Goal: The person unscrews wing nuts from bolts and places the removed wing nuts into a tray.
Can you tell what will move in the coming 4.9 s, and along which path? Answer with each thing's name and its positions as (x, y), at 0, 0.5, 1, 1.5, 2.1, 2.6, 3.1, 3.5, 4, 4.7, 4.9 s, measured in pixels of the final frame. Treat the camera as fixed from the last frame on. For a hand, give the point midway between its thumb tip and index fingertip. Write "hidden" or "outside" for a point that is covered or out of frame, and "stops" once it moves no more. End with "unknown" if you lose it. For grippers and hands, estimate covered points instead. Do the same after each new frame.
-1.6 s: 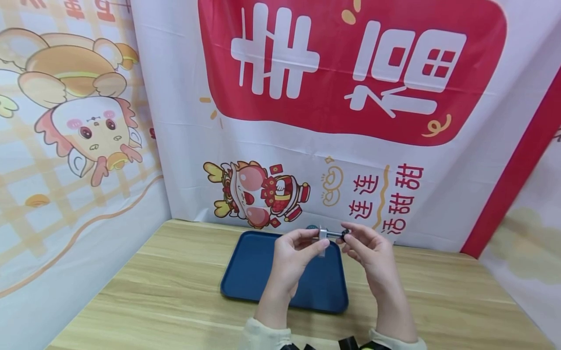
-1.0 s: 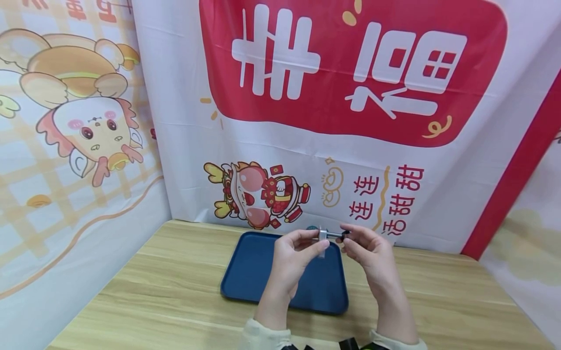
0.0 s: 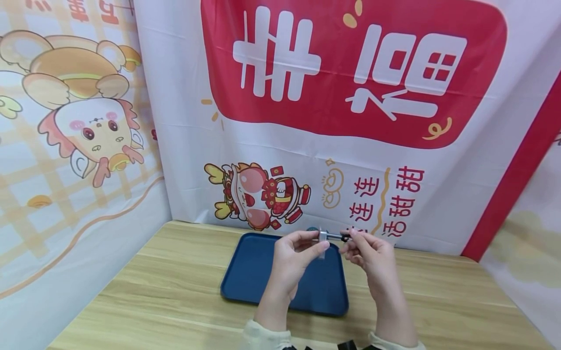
black wing nut: (345, 236) (344, 237) (344, 236) (344, 236) (345, 236) (347, 236) (353, 232) (355, 233) (333, 241) (318, 267) (318, 268)
perforated metal block with bolt: (323, 243) (322, 244) (322, 243) (322, 243) (324, 243) (322, 243) (320, 243) (316, 240) (309, 239) stops
left hand: (320, 236) (319, 237) (319, 236) (320, 237) (321, 236) (319, 236) (318, 236) (313, 236) (305, 234) stops
right hand: (341, 232) (338, 231) (338, 232) (337, 234) (342, 235) (344, 235) (349, 234) (352, 235) (333, 242) (317, 266) (316, 268)

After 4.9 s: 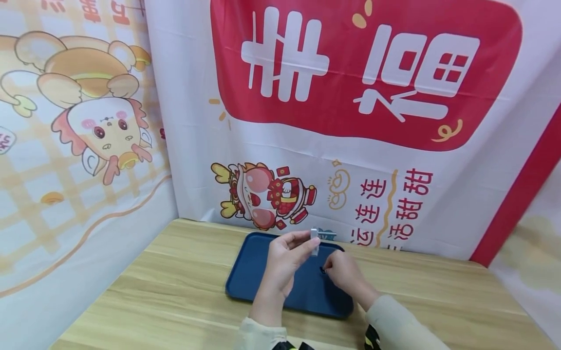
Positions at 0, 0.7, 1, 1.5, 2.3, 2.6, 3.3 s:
perforated metal block with bolt: (315, 241) (318, 242) (322, 246) (314, 248) (315, 268) (321, 283) (322, 320)
left hand: (311, 235) (314, 237) (317, 238) (309, 242) (309, 262) (312, 275) (310, 307)
right hand: (321, 269) (318, 271) (323, 255) (321, 247) (319, 260) (321, 273) (322, 309)

